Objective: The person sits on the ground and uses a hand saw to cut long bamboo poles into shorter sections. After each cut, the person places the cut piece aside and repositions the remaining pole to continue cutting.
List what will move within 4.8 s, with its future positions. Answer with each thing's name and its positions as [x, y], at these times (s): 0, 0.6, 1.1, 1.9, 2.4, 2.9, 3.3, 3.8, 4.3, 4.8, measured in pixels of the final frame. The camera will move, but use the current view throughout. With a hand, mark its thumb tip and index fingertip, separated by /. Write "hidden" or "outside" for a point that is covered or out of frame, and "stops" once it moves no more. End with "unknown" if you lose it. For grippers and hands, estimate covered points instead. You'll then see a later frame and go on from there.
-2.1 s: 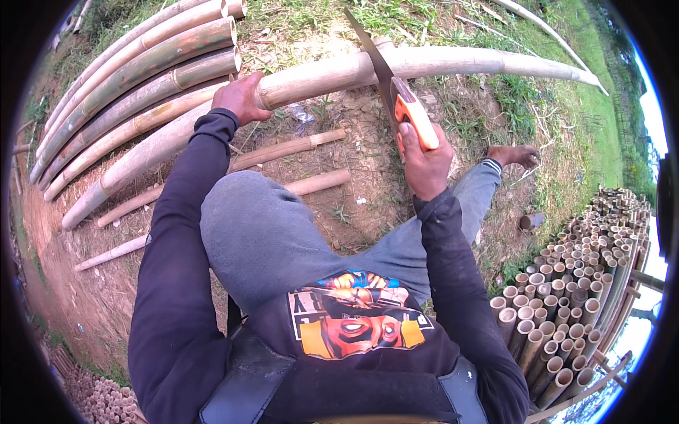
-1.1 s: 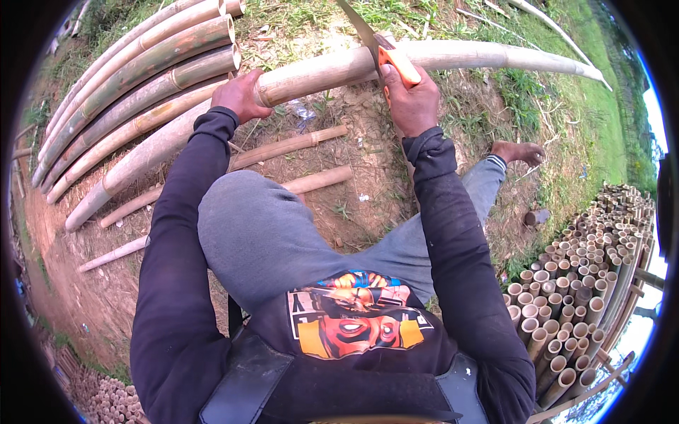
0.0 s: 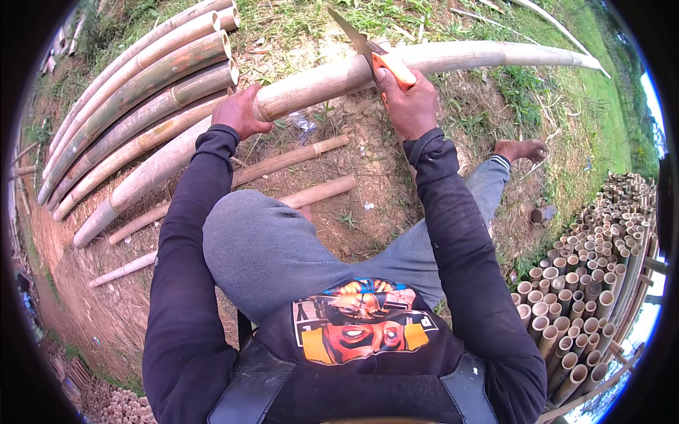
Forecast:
hand saw with orange handle: [370, 53] [371, 54] [373, 57] [410, 155] [396, 122] [382, 85] [375, 63] [377, 75] [388, 101] [402, 139]
right hand: [384, 89]/[390, 90] [383, 85]/[388, 86] [385, 97]/[392, 96] [415, 205]/[421, 196] [405, 169]/[412, 161] [396, 128]/[402, 123] [385, 97]/[392, 96] [390, 116]/[398, 113] [401, 136]/[408, 132] [414, 179]/[418, 177]

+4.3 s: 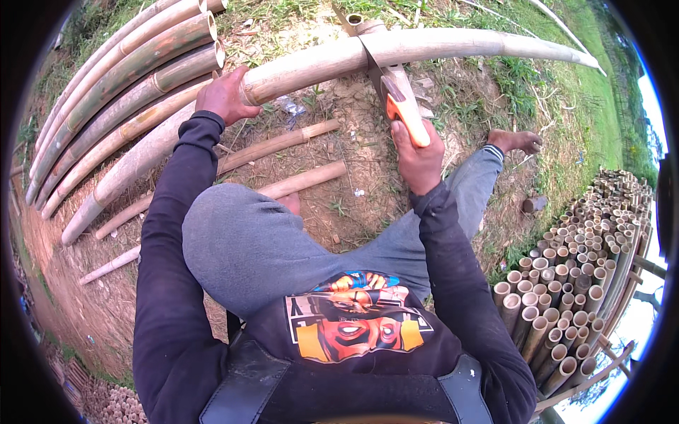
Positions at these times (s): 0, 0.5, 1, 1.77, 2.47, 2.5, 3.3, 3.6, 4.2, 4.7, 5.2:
hand saw with orange handle: [383, 85] [396, 124] [408, 159] [372, 49] [398, 127] [405, 146] [382, 65] [373, 123] [345, 132] stops
thick pale bamboo pole section: [181, 123] [181, 122] [181, 123] [180, 123] [182, 123] [182, 123] [180, 122] [176, 131] [184, 197] [153, 169] [96, 72]
left hand: [255, 111]/[244, 69] [255, 110]/[245, 68] [254, 110]/[245, 69] [256, 109]/[244, 68] [254, 115]/[242, 75] [254, 115]/[242, 74] [245, 112]/[235, 71] [240, 124]/[235, 85] [188, 177]/[151, 170] [128, 176]/[142, 165] [87, 85]/[83, 104]
right hand: [396, 122]/[403, 118] [408, 167]/[412, 165] [411, 203]/[420, 194] [374, 81]/[381, 82] [394, 157]/[400, 146] [400, 174]/[405, 162] [380, 114]/[385, 117] [366, 185]/[376, 176] [380, 141]/[372, 138] [387, 84]/[373, 86] outside

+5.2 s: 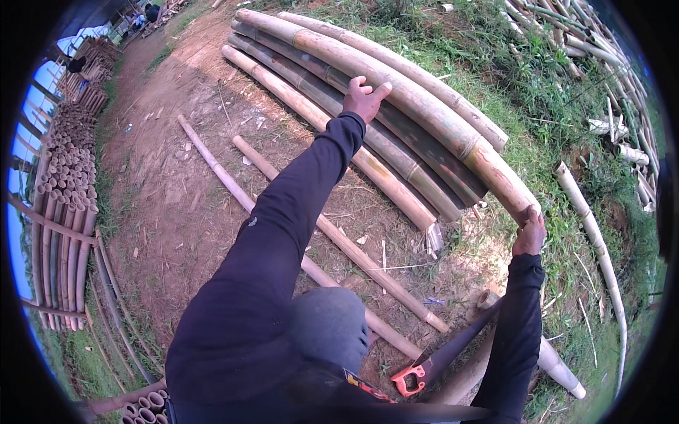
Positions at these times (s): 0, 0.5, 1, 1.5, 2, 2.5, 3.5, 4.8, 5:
thick pale bamboo pole section: [403, 93] [415, 97] [427, 104] stops
long thick pale bamboo pole: [554, 366] [554, 366] [554, 366] [550, 363] [504, 306] [410, 251] [420, 234] stops
thin pale bamboo measuring stick: [308, 265] [308, 265] [308, 265] [308, 265] [308, 265] [308, 265] [317, 273] [518, 308] [517, 315]
left hand: [387, 86]/[361, 83] [382, 199]/[373, 184] [410, 240]/[411, 220] [491, 328]/[525, 304] [309, 201]/[372, 157] [296, 193]/[320, 184] [318, 273]/[325, 264] [465, 271]/[471, 249] [462, 265]/[468, 243]
right hand: [540, 206]/[537, 201] [519, 192]/[517, 195] [461, 239]/[472, 230] [407, 379]/[412, 373] [522, 370]/[507, 342] [405, 290]/[394, 281] [393, 341]/[403, 327] [522, 326]/[539, 314] [512, 356]/[531, 356]

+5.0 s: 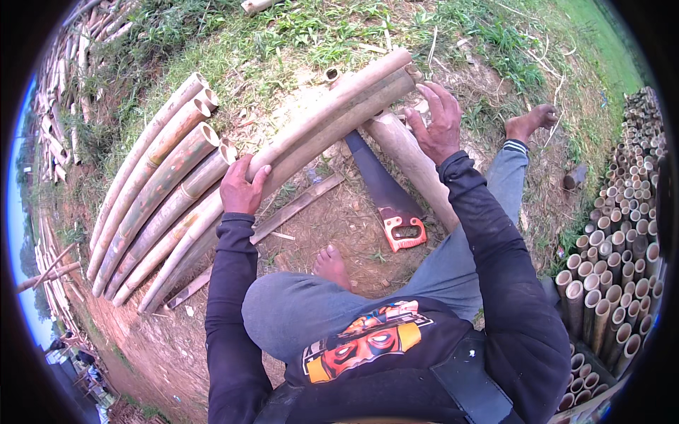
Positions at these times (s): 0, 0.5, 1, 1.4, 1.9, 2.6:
long thick pale bamboo pole: [289, 164] [289, 164] [270, 175] [259, 191] stops
thin pale bamboo measuring stick: [258, 162] [260, 163] [251, 180] [230, 185] [233, 173] [236, 172]
left hand: [266, 168]/[250, 155] [267, 169]/[251, 156] [253, 190]/[237, 177] [271, 163]/[253, 147] [272, 148]/[262, 138] [267, 153]/[257, 144]
right hand: [406, 114]/[416, 88] [437, 156]/[446, 141] [406, 141]/[415, 122] [385, 56]/[388, 38] [381, 52]/[387, 31] [385, 59]/[394, 38]

